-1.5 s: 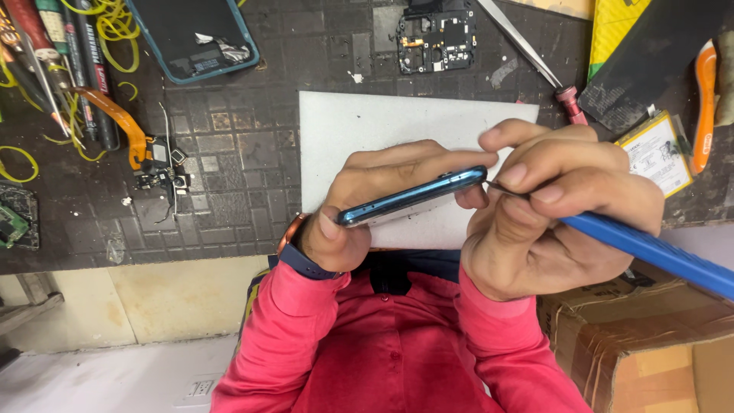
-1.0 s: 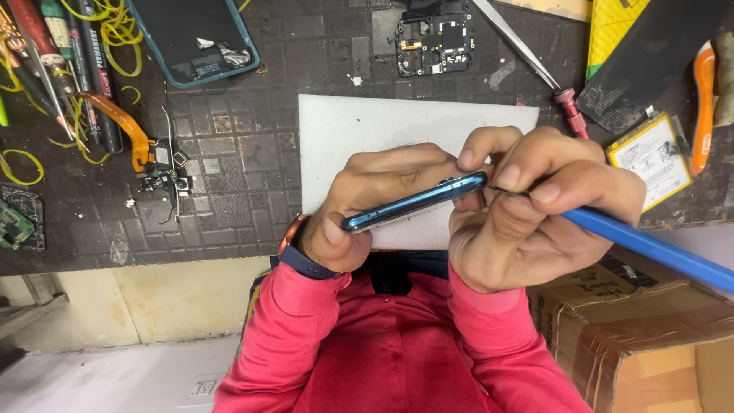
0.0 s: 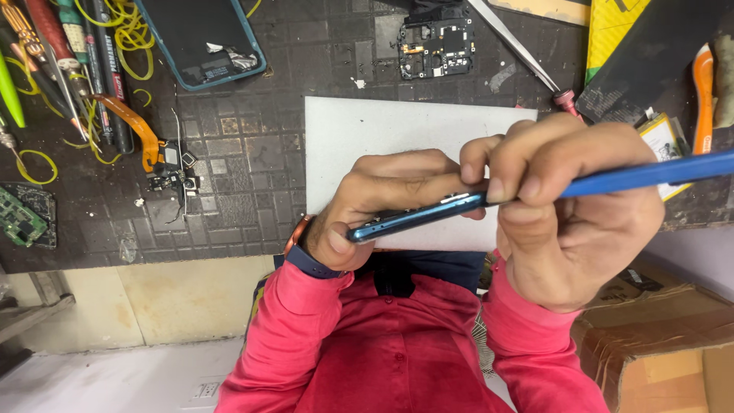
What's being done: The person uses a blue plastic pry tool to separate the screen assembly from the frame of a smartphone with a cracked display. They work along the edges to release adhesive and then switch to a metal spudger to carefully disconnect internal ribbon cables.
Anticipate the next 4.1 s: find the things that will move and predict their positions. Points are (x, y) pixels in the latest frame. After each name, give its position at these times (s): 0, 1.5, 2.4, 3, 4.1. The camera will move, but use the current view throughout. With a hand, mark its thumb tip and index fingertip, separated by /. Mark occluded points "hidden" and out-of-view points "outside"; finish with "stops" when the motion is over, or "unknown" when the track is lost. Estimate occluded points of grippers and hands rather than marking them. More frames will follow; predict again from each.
blue smartphone with cracked screen: (417, 216) (425, 251) (450, 282) (352, 144) (359, 160)
blue utility knife: (631, 178) (638, 283) (650, 295) (572, 183) (549, 264)
left hand: (322, 235)/(479, 188) (331, 281)/(468, 217) (386, 333)/(465, 237) (261, 109)/(396, 97) (266, 107)/(385, 102)
right hand: (517, 181)/(538, 182) (524, 280)/(556, 257) (575, 308)/(588, 322) (477, 163)/(505, 165) (461, 240)/(486, 235)

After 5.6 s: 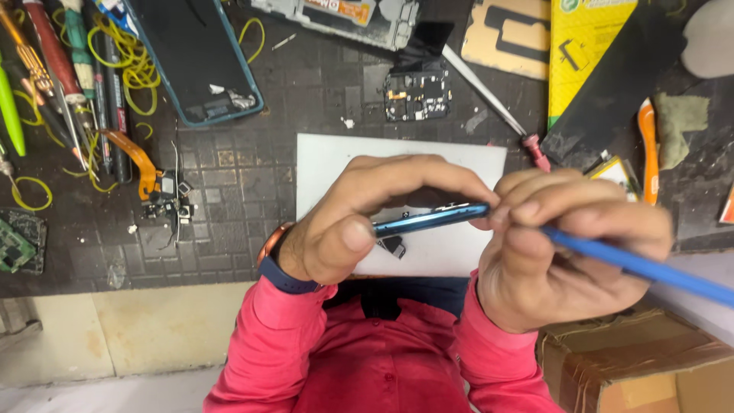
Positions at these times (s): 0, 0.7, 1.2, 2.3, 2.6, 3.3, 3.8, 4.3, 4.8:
blue smartphone with cracked screen: (427, 219) (433, 199) (430, 200) (437, 226) (434, 229) (428, 235) (432, 229) (428, 226) (422, 235)
blue utility knife: (631, 264) (639, 231) (629, 236) (645, 291) (657, 230) (650, 271) (648, 249) (630, 144) (612, 168)
left hand: (349, 225)/(481, 190) (378, 190)/(479, 187) (375, 196)/(470, 189) (381, 234)/(477, 203) (379, 236)/(463, 209) (373, 239)/(462, 208) (376, 230)/(458, 203) (376, 229)/(462, 200) (369, 238)/(460, 203)
right hand: (531, 231)/(589, 211) (531, 231)/(556, 208) (529, 235)/(556, 210) (514, 234)/(543, 217) (514, 209)/(534, 205) (501, 228)/(527, 219) (485, 197)/(517, 198) (491, 188)/(496, 179) (495, 216)/(499, 198)

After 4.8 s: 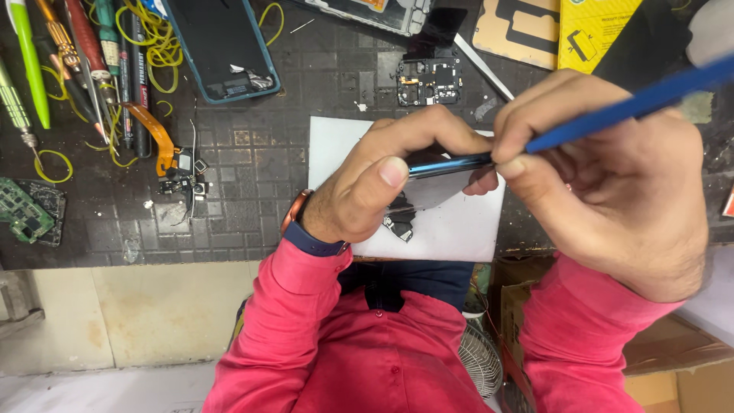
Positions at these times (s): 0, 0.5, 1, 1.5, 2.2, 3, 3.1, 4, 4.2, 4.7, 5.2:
blue smartphone with cracked screen: (443, 176) (430, 176) (410, 184) (403, 180) (411, 185) (415, 168) (412, 160) (415, 132) (418, 133) (421, 130) (414, 128)
blue utility knife: (625, 109) (624, 181) (557, 191) (535, 183) (527, 163) (602, 147) (604, 175) (582, 176) (573, 185) (571, 122) (583, 157)
left hand: (397, 164)/(476, 155) (357, 148)/(488, 158) (363, 146)/(467, 170) (349, 147)/(463, 163) (377, 192)/(462, 119) (336, 181)/(457, 145) (339, 162)/(454, 134) (376, 116)/(444, 134) (380, 118)/(447, 133) (378, 113)/(443, 133) (375, 112)/(434, 132)
right hand: (511, 167)/(515, 146) (584, 206)/(566, 152) (428, 178)/(476, 158) (421, 175)/(455, 168) (416, 188)/(440, 184) (541, 158)/(563, 133) (535, 165)/(554, 148) (496, 156)/(530, 147) (487, 145)/(527, 142) (501, 122)/(521, 126) (497, 132)/(512, 138)

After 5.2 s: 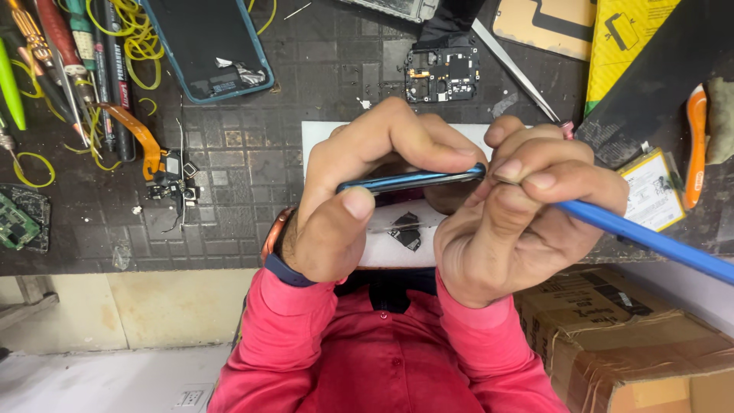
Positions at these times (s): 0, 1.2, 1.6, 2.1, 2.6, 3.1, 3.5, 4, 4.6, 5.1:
blue smartphone with cracked screen: (413, 187) (409, 189) (402, 195) (410, 207) (420, 223) (400, 196) (384, 181) (417, 186) (416, 187) (414, 192)
blue utility knife: (631, 233) (612, 236) (606, 145) (625, 105) (688, 252) (639, 167) (653, 246) (595, 276) (576, 285) (578, 265)
left hand: (357, 194)/(441, 174) (350, 190)/(437, 158) (339, 193)/(427, 168) (340, 198)/(425, 160) (350, 203)/(408, 165) (316, 116)/(420, 85) (289, 67)/(396, 58) (384, 130)/(384, 104) (443, 135)/(365, 117) (453, 150)/(406, 125)
right hand: (520, 188)/(538, 188) (502, 168)/(524, 169) (501, 149)/(521, 149) (499, 153)/(513, 150) (540, 210)/(552, 212) (547, 205)/(530, 206) (561, 212)/(550, 203) (516, 233)/(518, 205) (490, 219)/(517, 215) (485, 207)/(521, 203)

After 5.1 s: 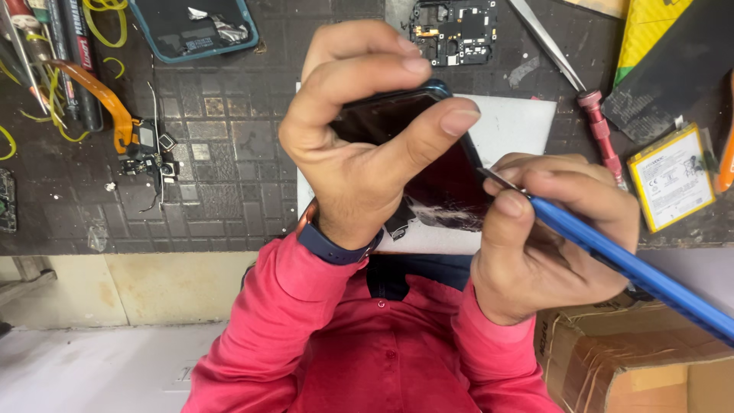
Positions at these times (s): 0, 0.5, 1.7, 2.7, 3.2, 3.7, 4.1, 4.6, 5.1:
blue smartphone with cracked screen: (422, 166) (422, 161) (421, 160) (430, 168) (427, 171) (432, 181) (437, 166) stops
blue utility knife: (614, 255) (604, 247) (590, 279) (723, 228) (578, 151) stops
white plastic bottle: hidden hidden hidden outside outside outside (650, 22) (578, 31) (605, 45)
left hand: (469, 116)/(414, 84) (464, 118)/(423, 102) (461, 97)/(424, 83) (440, 90)/(406, 82) (415, 59)/outside (449, 80)/(464, 57) (389, 30)/(449, 37) (380, 24)/(445, 23) (376, 21)/(429, 40)
right hand: (506, 185)/(548, 180) (499, 170)/(541, 180) (502, 152)/(515, 171) (554, 191)/(559, 192) outside outside (653, 75)/outside (599, 90)/(678, 27) (619, 90)/(692, 21)

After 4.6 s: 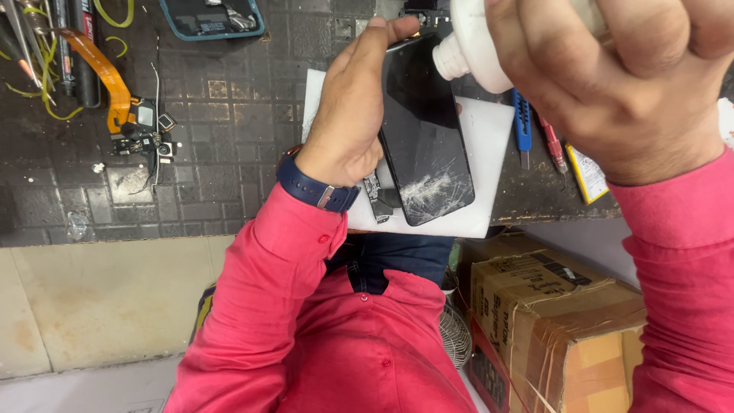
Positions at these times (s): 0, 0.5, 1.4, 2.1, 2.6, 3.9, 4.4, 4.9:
white plastic bottle: (510, 37) (532, 37) (731, 25) stops
left hand: (375, 21)/(421, 25) (374, 16)/(414, 32) (375, 7)/(405, 40) outside/(434, 48) (388, 35)/(440, 41) (399, 51)/(439, 48) stops
right hand: (533, 66)/(574, 25) (546, 65)/(581, 21) (581, 54)/(614, 3) (508, 156)/(548, 118) (457, 159)/(504, 100) (465, 147)/(480, 75) (465, 155)/(483, 81) (452, 157)/(479, 83)

